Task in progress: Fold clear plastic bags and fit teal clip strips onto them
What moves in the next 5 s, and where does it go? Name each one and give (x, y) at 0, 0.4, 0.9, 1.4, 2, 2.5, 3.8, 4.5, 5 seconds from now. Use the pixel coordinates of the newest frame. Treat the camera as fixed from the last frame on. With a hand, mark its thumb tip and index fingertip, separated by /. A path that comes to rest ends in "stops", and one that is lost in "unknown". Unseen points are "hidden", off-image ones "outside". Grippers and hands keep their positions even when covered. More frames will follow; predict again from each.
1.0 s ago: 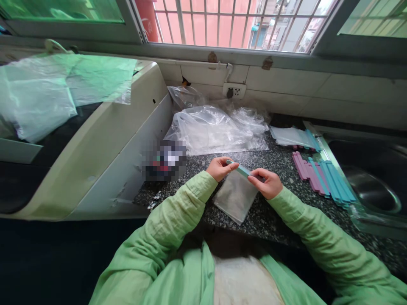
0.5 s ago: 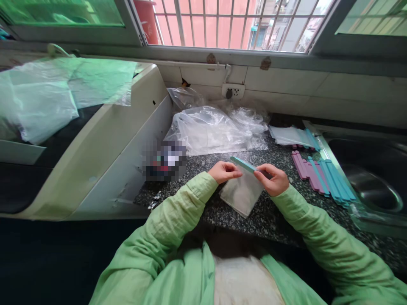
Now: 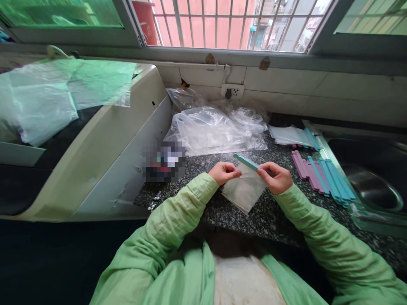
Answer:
folded clear plastic bag with teal clip strip: (245, 184) (246, 183) (250, 176) (251, 176) (257, 170) (257, 170) (243, 196) (243, 176) (242, 176)
left hand: (246, 174)/(237, 177) (247, 175)/(235, 179) (247, 176)/(235, 180) (247, 176)/(234, 180) (247, 180)/(236, 181) (247, 181)/(231, 181) (245, 171)/(237, 172) (234, 156)/(227, 160) (233, 156)/(227, 160)
right hand: (257, 169)/(257, 169) (257, 168)/(257, 168) (264, 163)/(263, 164) (265, 162)/(264, 162) (272, 158)/(271, 158) (273, 159)/(271, 159) (248, 175)/(250, 176) (252, 170)/(254, 172) (252, 169)/(254, 172)

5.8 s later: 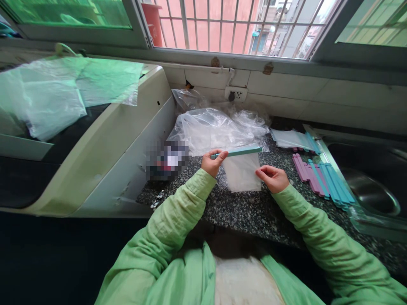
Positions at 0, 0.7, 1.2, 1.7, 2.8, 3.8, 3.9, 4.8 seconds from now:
folded clear plastic bag with teal clip strip: (242, 169) (238, 161) (237, 160) (245, 170) (305, 133) (293, 138) (287, 138) (292, 139)
left hand: (229, 151)/(224, 154) (221, 147)/(218, 151) (220, 146)/(217, 150) (240, 162)/(236, 163) (294, 133)/(294, 132) (283, 141)/(282, 141) (278, 146)/(277, 147) (237, 152)/(236, 147)
right hand: (255, 170)/(255, 174) (255, 171)/(254, 173) (255, 170)/(254, 174) (265, 166)/(267, 156) (326, 140)/(325, 140) unknown

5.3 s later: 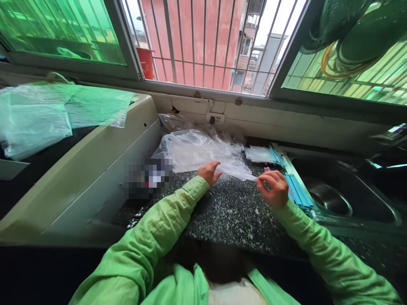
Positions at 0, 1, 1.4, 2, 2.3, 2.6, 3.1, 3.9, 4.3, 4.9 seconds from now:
crumpled clear plastic bag: (233, 168) (231, 193) (220, 191) (228, 190) (235, 191) (236, 188) (221, 185) (224, 181) stops
left hand: (219, 172)/(219, 164) (216, 180)/(212, 182) (201, 176)/(199, 177) (213, 179)/(212, 182) (230, 179)/(227, 176) (224, 179)/(222, 182) (197, 175)/(195, 178) (223, 206)/(219, 208) (220, 201)/(215, 206) (197, 186)/(191, 189)
right hand: (258, 179)/(258, 181) (260, 193)/(258, 193) (236, 181)/(240, 186) (244, 175)/(247, 178) (246, 175)/(248, 177) (253, 174)/(255, 177) (253, 170)/(255, 173) (260, 170)/(259, 170) (238, 198)/(241, 196) (257, 180)/(257, 182)

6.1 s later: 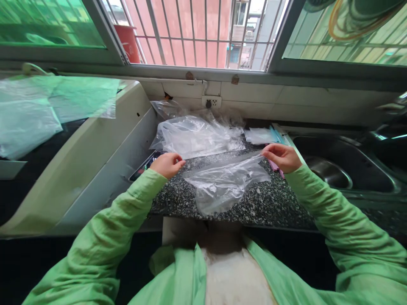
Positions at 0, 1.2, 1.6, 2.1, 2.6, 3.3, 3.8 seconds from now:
crumpled clear plastic bag: (224, 180) (217, 175) (223, 172) (230, 180) (228, 183) (226, 183) (222, 184)
left hand: (187, 162)/(183, 165) (222, 138)/(220, 143) (218, 136)/(217, 141) (206, 173)/(203, 171) (203, 180)/(201, 181) (199, 182)/(198, 184) (192, 183)/(191, 187)
right hand: (261, 153)/(263, 154) (250, 161)/(253, 165) (257, 154)/(260, 158) (261, 156)/(262, 158) (228, 148)/(231, 151) (234, 146)/(232, 145) (222, 154)/(222, 152)

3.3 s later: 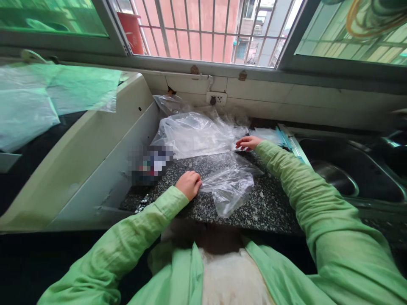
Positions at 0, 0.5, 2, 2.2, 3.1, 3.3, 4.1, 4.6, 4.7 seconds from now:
crumpled clear plastic bag: (228, 185) (224, 185) (198, 175) (200, 166) (215, 176) (215, 178) (215, 176) (221, 175) (222, 179)
left hand: (201, 182)/(199, 184) (194, 183)/(192, 186) (159, 176)/(157, 178) (160, 165)/(159, 166) (175, 164)/(172, 162) (180, 171)/(178, 170) (201, 196)/(199, 197) (181, 194)/(182, 195) (182, 195)/(182, 198)
right hand: (238, 146)/(236, 145) (225, 154)/(225, 152) (238, 146)/(238, 151) (244, 141)/(242, 144) (250, 143)/(251, 145) (244, 151)/(247, 153) (247, 184)/(250, 185) (260, 181)/(260, 182) (262, 184)/(262, 185)

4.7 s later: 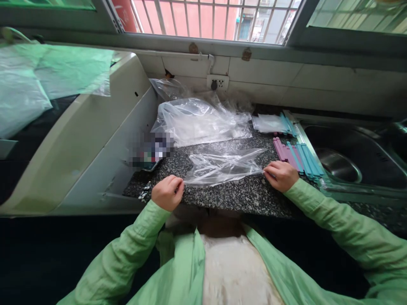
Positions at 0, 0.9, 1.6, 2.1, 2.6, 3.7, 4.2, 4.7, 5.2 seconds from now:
crumpled clear plastic bag: (223, 166) (231, 169) (238, 173) (236, 166) (227, 168) (223, 170) (229, 175) (228, 177) (229, 181)
left hand: (183, 182)/(183, 184) (216, 184)/(212, 186) (208, 180)/(206, 179) (213, 152)/(214, 148) (205, 154)/(204, 156) (191, 162)/(192, 163) (195, 168)/(195, 167) (195, 175)/(198, 170) (198, 189)/(198, 183)
right hand: (263, 171)/(263, 172) (256, 156)/(259, 158) (266, 155)/(270, 156) (265, 150)/(266, 151) (250, 184)/(251, 174) (218, 208)/(214, 210) (246, 210)/(237, 212) (253, 215)/(249, 215) (237, 217)/(235, 216)

